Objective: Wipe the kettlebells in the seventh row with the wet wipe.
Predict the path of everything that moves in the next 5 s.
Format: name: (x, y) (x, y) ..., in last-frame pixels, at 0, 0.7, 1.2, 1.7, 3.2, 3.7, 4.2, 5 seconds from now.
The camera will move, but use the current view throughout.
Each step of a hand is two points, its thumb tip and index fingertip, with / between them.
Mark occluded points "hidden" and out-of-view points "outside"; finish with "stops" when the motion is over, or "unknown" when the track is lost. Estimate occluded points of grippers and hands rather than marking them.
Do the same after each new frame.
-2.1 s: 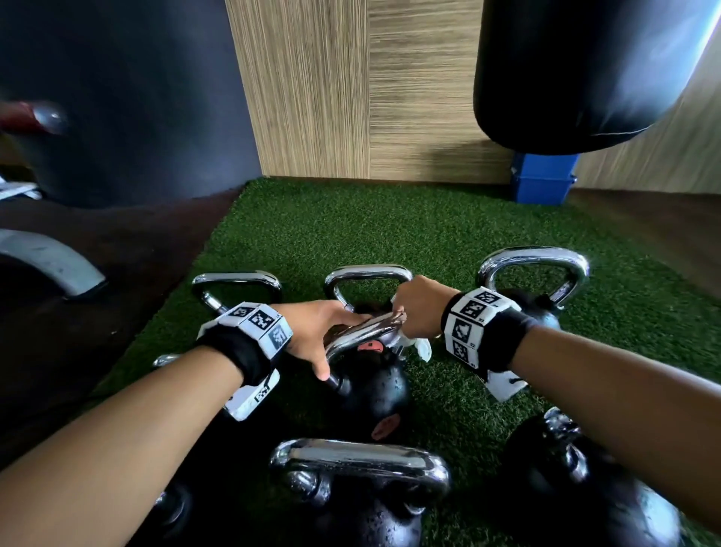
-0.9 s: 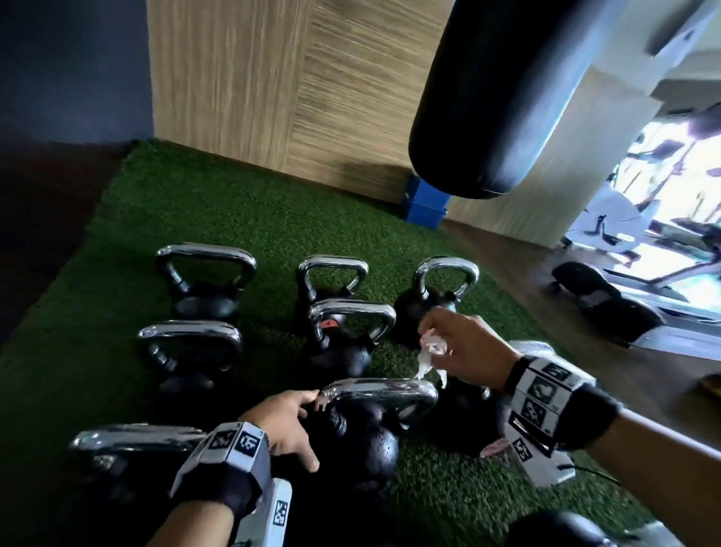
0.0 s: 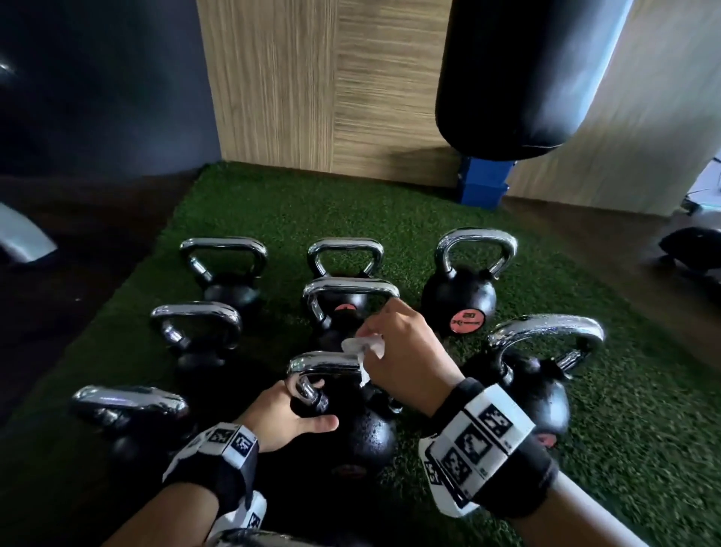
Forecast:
white wet wipe: (363, 348) (386, 367) (424, 380) (408, 411) (365, 362) (299, 363) (283, 382) (315, 395)
left hand: (340, 424)/(325, 387) (340, 422)/(321, 383) (334, 425)/(322, 383) (335, 429)/(320, 382) (362, 357)/(374, 346) (300, 354)/(314, 340) (280, 379)/(291, 363) (317, 383)/(317, 377)
right hand: (367, 345)/(357, 339) (401, 364)/(383, 355) (423, 386)/(422, 384) (407, 412)/(407, 413) (376, 412)/(385, 404) (378, 413)/(386, 411) (378, 412)/(390, 414) (395, 451)/(401, 445)

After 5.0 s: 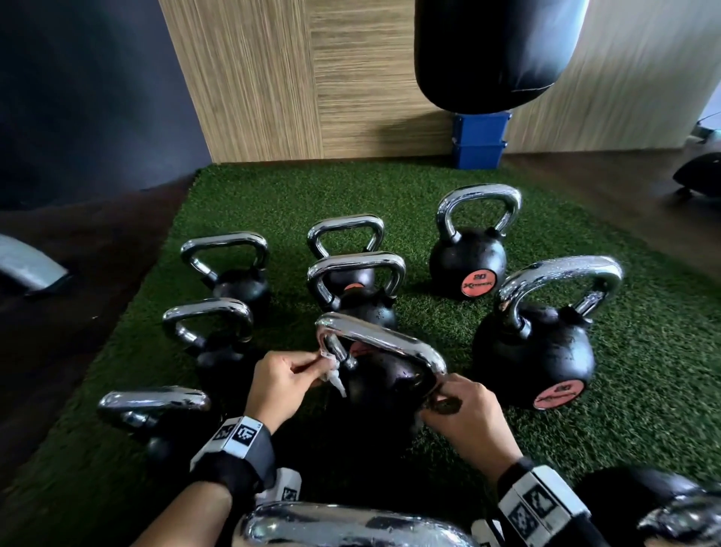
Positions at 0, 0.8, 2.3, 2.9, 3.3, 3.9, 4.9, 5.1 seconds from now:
white wet wipe: (333, 373) hidden (358, 409) (351, 410) (355, 305) (407, 313) hidden hidden
left hand: (333, 361)/(333, 356) (362, 316)/(362, 319) (363, 413)/(358, 395) (359, 393)/(359, 384) (348, 299)/(337, 296) (336, 366)/(355, 313) (390, 433)/(383, 358) (385, 433)/(380, 356)
right hand: (420, 417)/(425, 410) (376, 375)/(390, 346) (376, 374)/(389, 347) (383, 370)/(394, 344) (363, 327)/(367, 287) (407, 315)/(412, 304) (390, 297)/(379, 283) (386, 304)/(373, 297)

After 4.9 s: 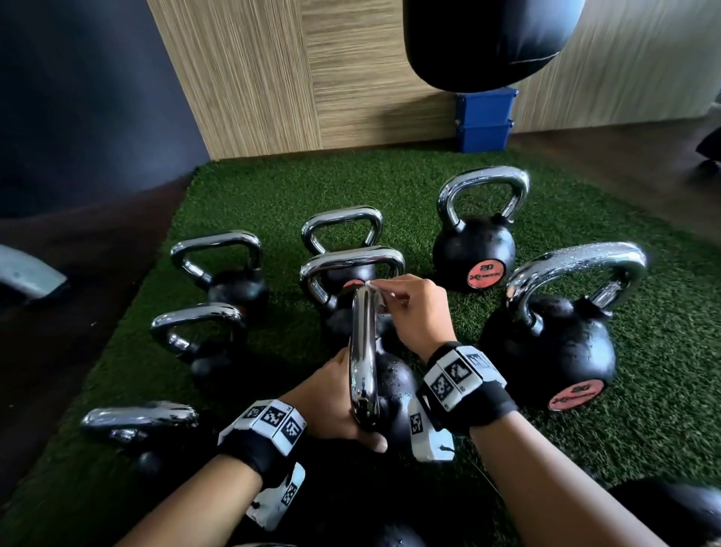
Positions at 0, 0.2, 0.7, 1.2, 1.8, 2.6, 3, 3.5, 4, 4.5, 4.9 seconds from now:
white wet wipe: hidden hidden (371, 350) (374, 406) (374, 395) (374, 381) (378, 343) (381, 308) (379, 326) (382, 327) (378, 364)
black kettlebell with chrome handle: (376, 378) (375, 379) (373, 375) (371, 379) (370, 382) (367, 382) (370, 382) (369, 377) (368, 369) (370, 380) (370, 394)
left hand: (390, 444)/(382, 361) (385, 443)/(379, 358) (380, 435)/(383, 363) (377, 440)/(378, 390) (377, 449)/(379, 390) (385, 469)/(393, 380) (389, 472)/(396, 369) (376, 452)/(383, 388) (338, 360)/(349, 354) (364, 391)/(331, 365) (315, 361)/(357, 331)
right hand: (386, 296)/(374, 282) (382, 305)/(367, 297) (377, 341)/(367, 334) (373, 398)/(375, 394) (372, 397)/(355, 403) (363, 372)/(344, 366) (362, 364)/(374, 340) (374, 318)/(382, 310) (375, 332)/(386, 336) (388, 310)/(361, 289) (435, 348)/(430, 343)

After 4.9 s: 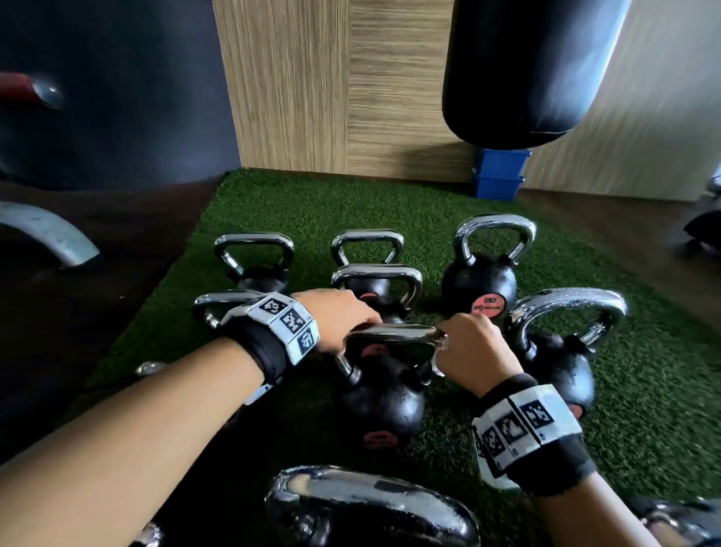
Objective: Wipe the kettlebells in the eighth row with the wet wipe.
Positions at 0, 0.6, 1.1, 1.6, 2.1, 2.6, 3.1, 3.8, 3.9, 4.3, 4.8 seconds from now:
white wet wipe: (404, 354) (413, 435) (422, 452) (420, 475) (385, 510) (446, 521) (474, 530) outside outside outside (391, 530)
black kettlebell with chrome handle: (372, 522) (372, 522) outside outside outside outside outside outside outside outside outside
left hand: (346, 347)/(383, 329) (247, 495)/(301, 441) (339, 512)/(335, 493) (336, 501)/(322, 497) (335, 519)/(321, 495) (336, 520)/(325, 506) (330, 506)/(326, 503) outside outside outside/(388, 537) (390, 525)/(398, 478)
right hand: (447, 353)/(442, 350) (393, 440)/(386, 418) (417, 457)/(399, 424) (416, 472)/(406, 464) (370, 502)/(359, 493) (453, 513)/(437, 506) (482, 537)/(482, 503) outside outside outside outside/(408, 533)

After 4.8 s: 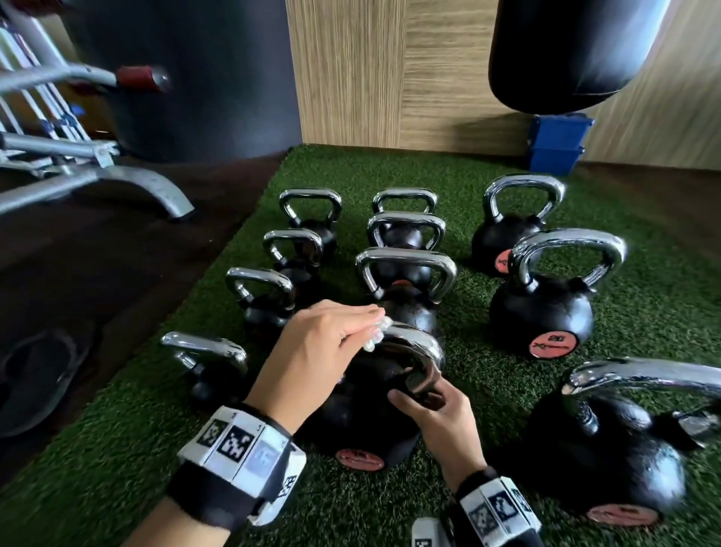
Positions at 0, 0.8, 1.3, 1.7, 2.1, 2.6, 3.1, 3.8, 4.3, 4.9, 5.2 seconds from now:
white wet wipe: (377, 333) (297, 348) (304, 360) (358, 322) (362, 334) (364, 302) (368, 338) (368, 422) (352, 409) (378, 366) (430, 347)
black kettlebell with chrome handle: (373, 397) (370, 394) (369, 394) (380, 395) (379, 394) (379, 393) (378, 393) (380, 391) (381, 394) (388, 401) (382, 395)
left hand: (377, 330)/(385, 306) (291, 337)/(302, 327) (313, 367)/(303, 352) (360, 326)/(361, 341) (362, 332)/(363, 330) (366, 305)/(372, 295) (365, 333)/(368, 322) (361, 429)/(372, 398) (342, 416)/(351, 386) (348, 354)/(369, 358) (384, 467)/(349, 354)
right hand: (389, 395)/(402, 380) (388, 398)/(407, 384) (393, 413)/(412, 395) (415, 450)/(389, 435) (366, 387)/(381, 352) (373, 392)/(388, 349) (375, 391)/(389, 349) (376, 396)/(389, 352) (403, 365)/(401, 345) (374, 383)/(380, 350) (429, 352)/(436, 334)

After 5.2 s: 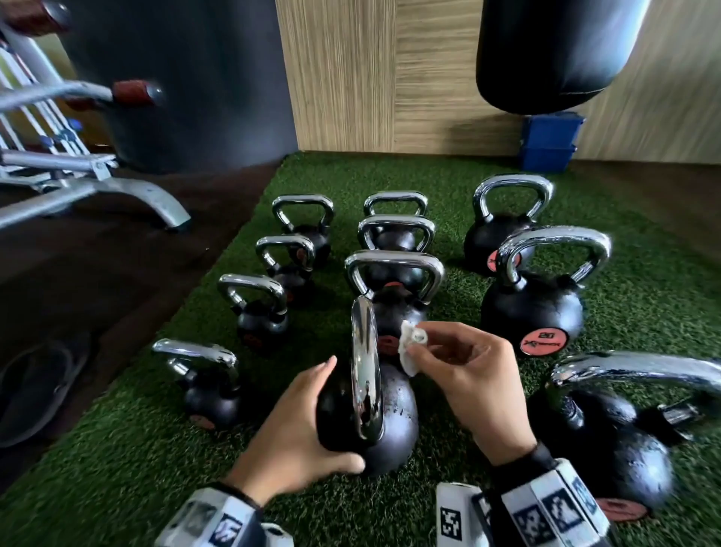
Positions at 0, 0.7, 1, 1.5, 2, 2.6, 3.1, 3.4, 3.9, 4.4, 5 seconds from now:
white wet wipe: (410, 345) (393, 344) (387, 342) (383, 307) (355, 366) (348, 427) (328, 408) (316, 398) (369, 354) (388, 321) hidden
left hand: (368, 466)/(336, 355) (369, 438)/(347, 357) (372, 431)/(345, 360) (371, 434)/(343, 362) (368, 430)/(352, 363) (364, 441)/(346, 365) (369, 427)/(351, 358) (371, 428)/(364, 368) (370, 430)/(349, 360) (375, 434)/(345, 363) (369, 418)/(339, 318)
right hand: (410, 350)/(416, 333) (389, 349)/(394, 333) (381, 339)/(385, 330) (387, 320)/(388, 298) (354, 379)/(363, 359) (340, 443)/(356, 420) (350, 415)/(335, 407) (347, 409)/(338, 395) (349, 373)/(369, 354) (377, 326)/(390, 316) (375, 331)/(366, 291)

